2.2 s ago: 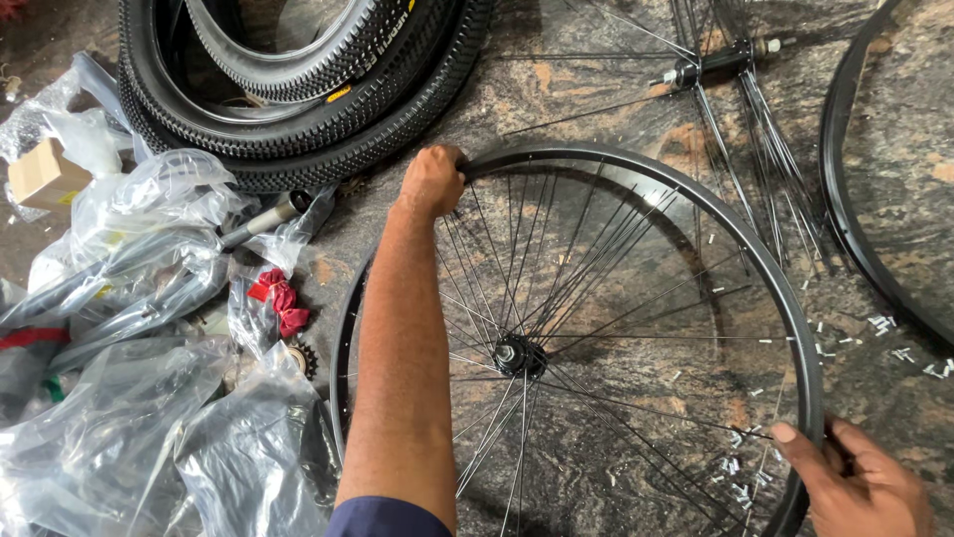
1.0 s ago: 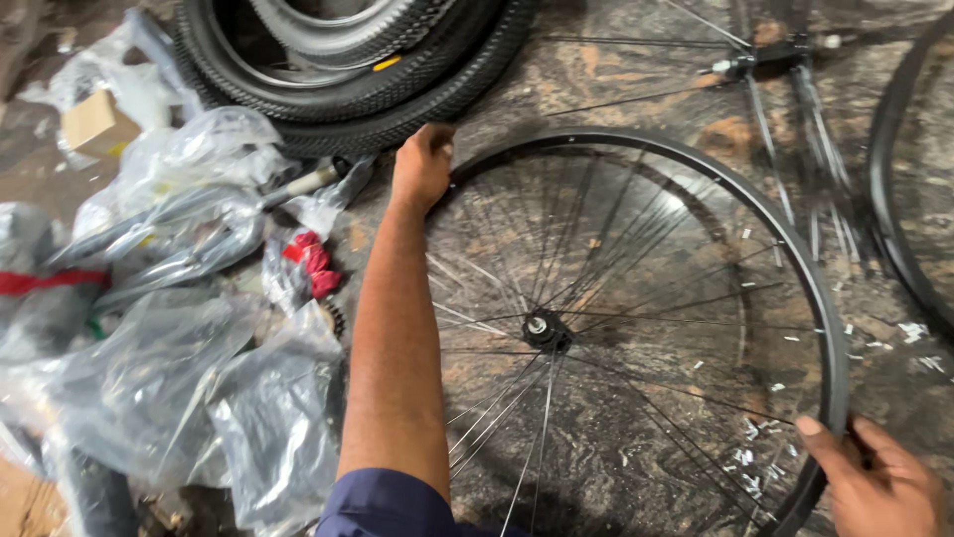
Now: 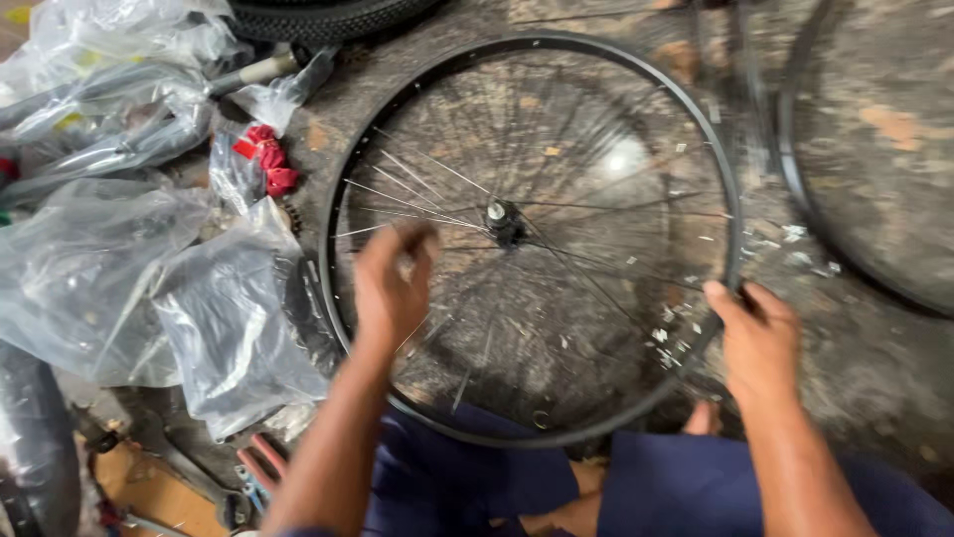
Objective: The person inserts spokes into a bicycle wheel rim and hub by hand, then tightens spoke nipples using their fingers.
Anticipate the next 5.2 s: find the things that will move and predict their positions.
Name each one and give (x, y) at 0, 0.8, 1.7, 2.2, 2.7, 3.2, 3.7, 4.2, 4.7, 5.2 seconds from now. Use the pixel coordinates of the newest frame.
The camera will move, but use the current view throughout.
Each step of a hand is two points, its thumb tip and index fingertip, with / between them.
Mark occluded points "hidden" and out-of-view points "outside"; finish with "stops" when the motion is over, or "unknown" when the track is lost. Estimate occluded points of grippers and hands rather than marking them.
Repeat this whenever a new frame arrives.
black bicycle wheel with hub and spokes: (529, 239) (503, 310) (519, 241) (523, 223) (502, 235) (507, 220) (498, 229) (500, 217) (504, 222) (520, 237)
left hand: (430, 248)/(428, 231) (485, 469)/(485, 454) (492, 291)/(462, 233) (529, 276)/(521, 263) (612, 312)/(600, 258) (561, 264)/(563, 256) (547, 284)/(554, 281) (473, 225)/(487, 211) (450, 208)/(467, 190) (510, 276)/(499, 266)
right hand: (714, 290)/(718, 288) (674, 369)/(693, 366) (639, 388)/(645, 373) (641, 389)/(634, 385) (633, 396)/(625, 393) (667, 358)/(661, 357) (625, 379)/(638, 364) (608, 386)/(614, 372) (593, 403)/(597, 386) (617, 406)/(621, 387)

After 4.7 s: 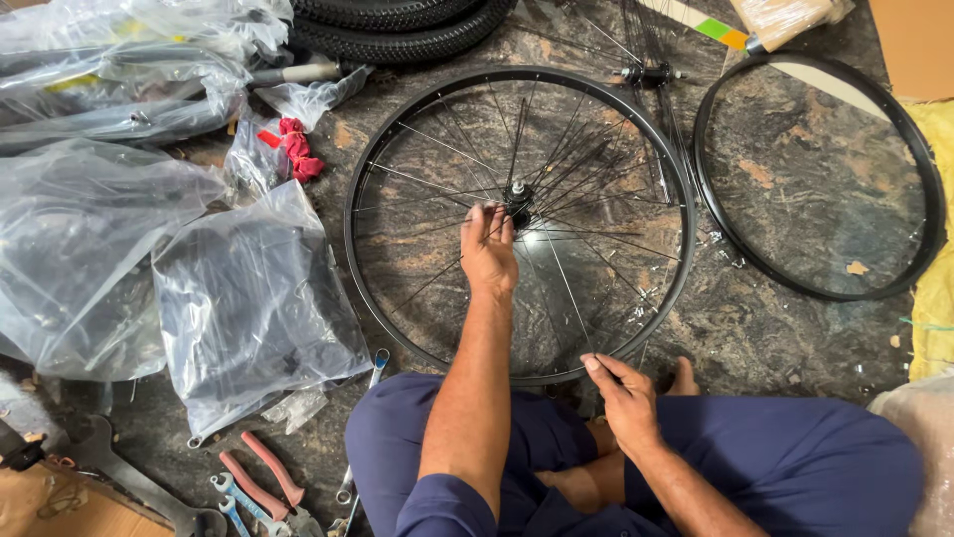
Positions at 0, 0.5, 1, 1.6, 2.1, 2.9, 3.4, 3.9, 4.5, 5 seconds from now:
black bicycle wheel with hub and spokes: (519, 222) (531, 235) (563, 259) (512, 240) (504, 247) (500, 244) (498, 247) (499, 248) (503, 244) (502, 240)
left hand: (472, 209)/(477, 200) (519, 267)/(498, 266) (618, 342)/(613, 339) (593, 336)/(592, 344) (613, 335)/(610, 343) (622, 335)/(609, 331) (622, 329)/(608, 327) (621, 328)/(609, 327) (623, 332)/(610, 330) (627, 341)/(596, 333)
right hand: (591, 364)/(587, 356) (608, 365)/(603, 356) (629, 381)/(628, 373) (666, 390)/(659, 379) (665, 379)/(662, 366) (647, 364)/(646, 352) (646, 361)/(646, 350) (648, 358)/(647, 349) (650, 362)/(651, 353) (641, 359)/(641, 349)

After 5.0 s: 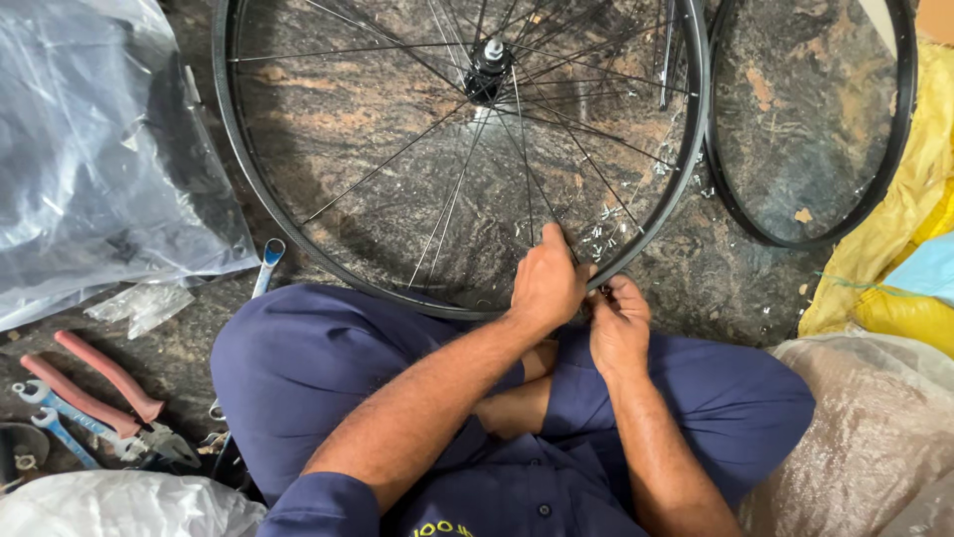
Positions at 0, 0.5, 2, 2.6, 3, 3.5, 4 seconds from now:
left hand: (588, 269)/(554, 250) (588, 269)/(591, 241) (594, 273)/(604, 260) (599, 272)/(607, 260) (599, 275)/(608, 263) (582, 216)/(546, 180) (551, 269)/(542, 268)

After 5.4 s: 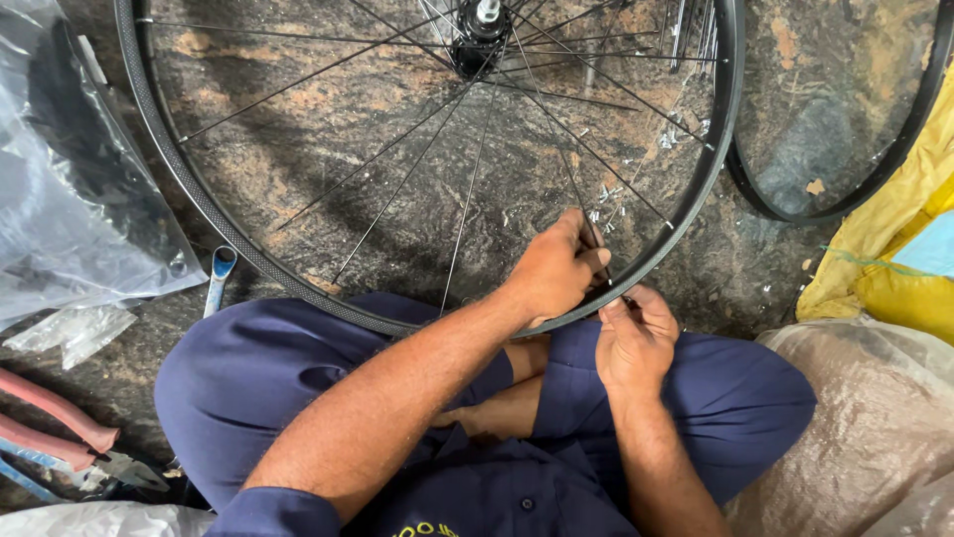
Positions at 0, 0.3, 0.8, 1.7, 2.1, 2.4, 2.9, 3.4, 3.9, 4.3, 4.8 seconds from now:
black bicycle wheel with hub and spokes: (435, 67) (437, 64) (440, 48) (461, 63) (460, 65) (464, 63) (463, 40) (468, 57) (470, 62) (495, 65) (486, 57)
left hand: (605, 255)/(592, 249) (604, 255)/(590, 251) (605, 271)/(601, 248) (626, 279)/(635, 259) (623, 278)/(639, 258) (627, 276)/(643, 255) (618, 273)/(615, 257) (624, 275)/(621, 262) (625, 272)/(616, 263) (628, 282)/(626, 267) (635, 295)/(619, 273)
right hand: (612, 301)/(623, 289) (611, 298)/(623, 286) (613, 290)/(621, 273) (622, 297)/(634, 283) (621, 297)/(634, 282) (623, 295)/(635, 282) (636, 284)/(645, 263) (637, 287)/(642, 268) (629, 287)/(632, 268) (806, 135)/(802, 134) outside

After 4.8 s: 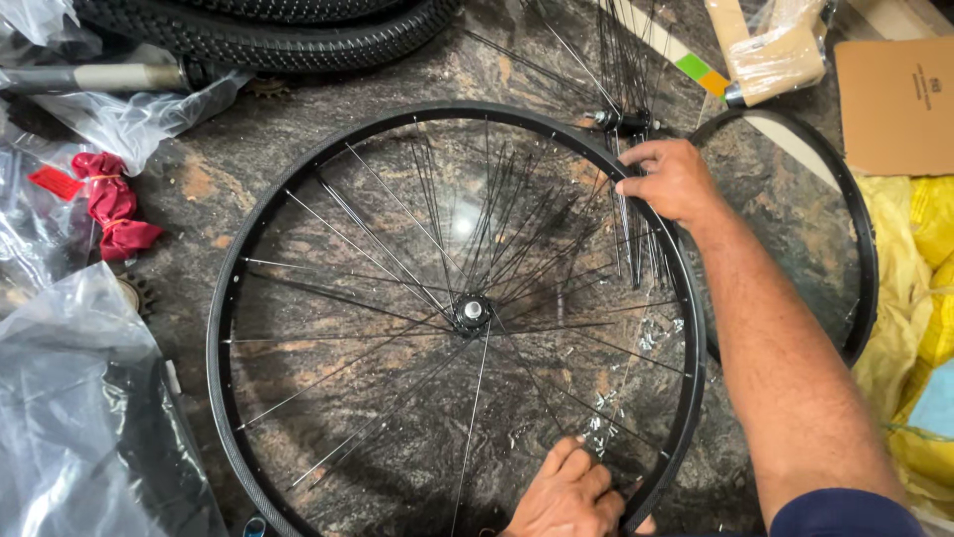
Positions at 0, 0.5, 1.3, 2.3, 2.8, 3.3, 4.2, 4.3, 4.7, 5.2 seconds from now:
black bicycle wheel with hub and spokes: (456, 331) (458, 347) (485, 359) (488, 360) (484, 360) (504, 365) (469, 332) (470, 329) (502, 327) (496, 341)
left hand: (633, 525)/(614, 500) (621, 511)/(624, 508) (618, 468)/(623, 460) unknown
right hand: (622, 191)/(624, 162) (604, 167)/(604, 142) (505, 137)/(490, 110) (490, 154)/(523, 138) (505, 145)/(497, 123) (528, 157)/(518, 134) (660, 434)/(640, 432) (657, 417)/(645, 427) (653, 399)/(612, 416) (641, 400)/(609, 428)

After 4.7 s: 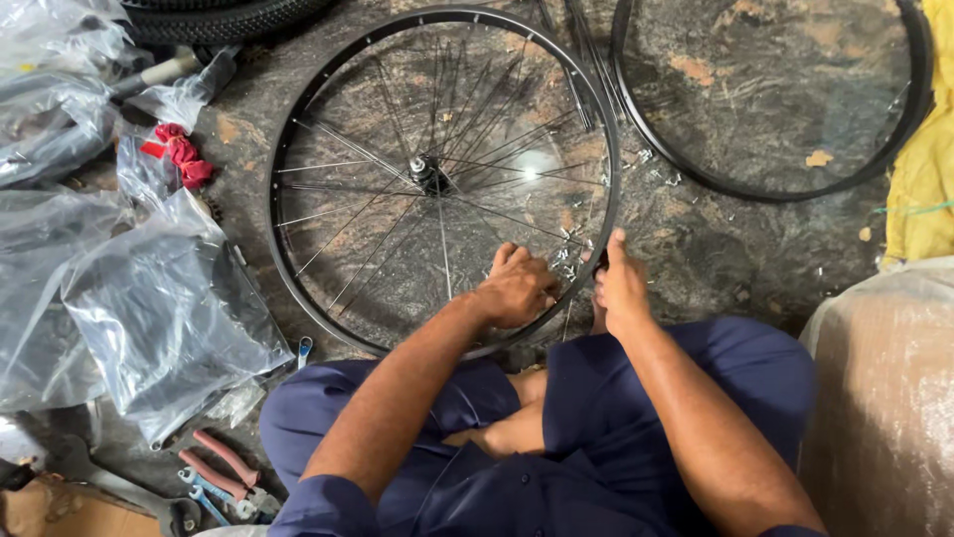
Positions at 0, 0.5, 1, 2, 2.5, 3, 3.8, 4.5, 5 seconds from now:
black bicycle wheel with hub and spokes: (444, 182) (434, 193) (442, 195) (397, 197) (376, 191) (376, 198) (400, 217) (415, 212) (392, 178)
left hand: (552, 302)/(552, 294) (577, 251)/(574, 245) (584, 253)/(576, 241) (350, 209)/(358, 200) (347, 186)/(340, 184) (345, 195)/(331, 190) (440, 284)/(442, 283) (479, 279)/(472, 276) (501, 287)/(492, 286)
right hand: (619, 233)/(585, 260) (607, 237)/(587, 274) (605, 238)/(583, 257) (471, 346)/(445, 332) (456, 347)/(458, 325) (476, 325)/(475, 307) (479, 345)/(490, 314) (511, 328)/(509, 298) (554, 315)/(554, 292)

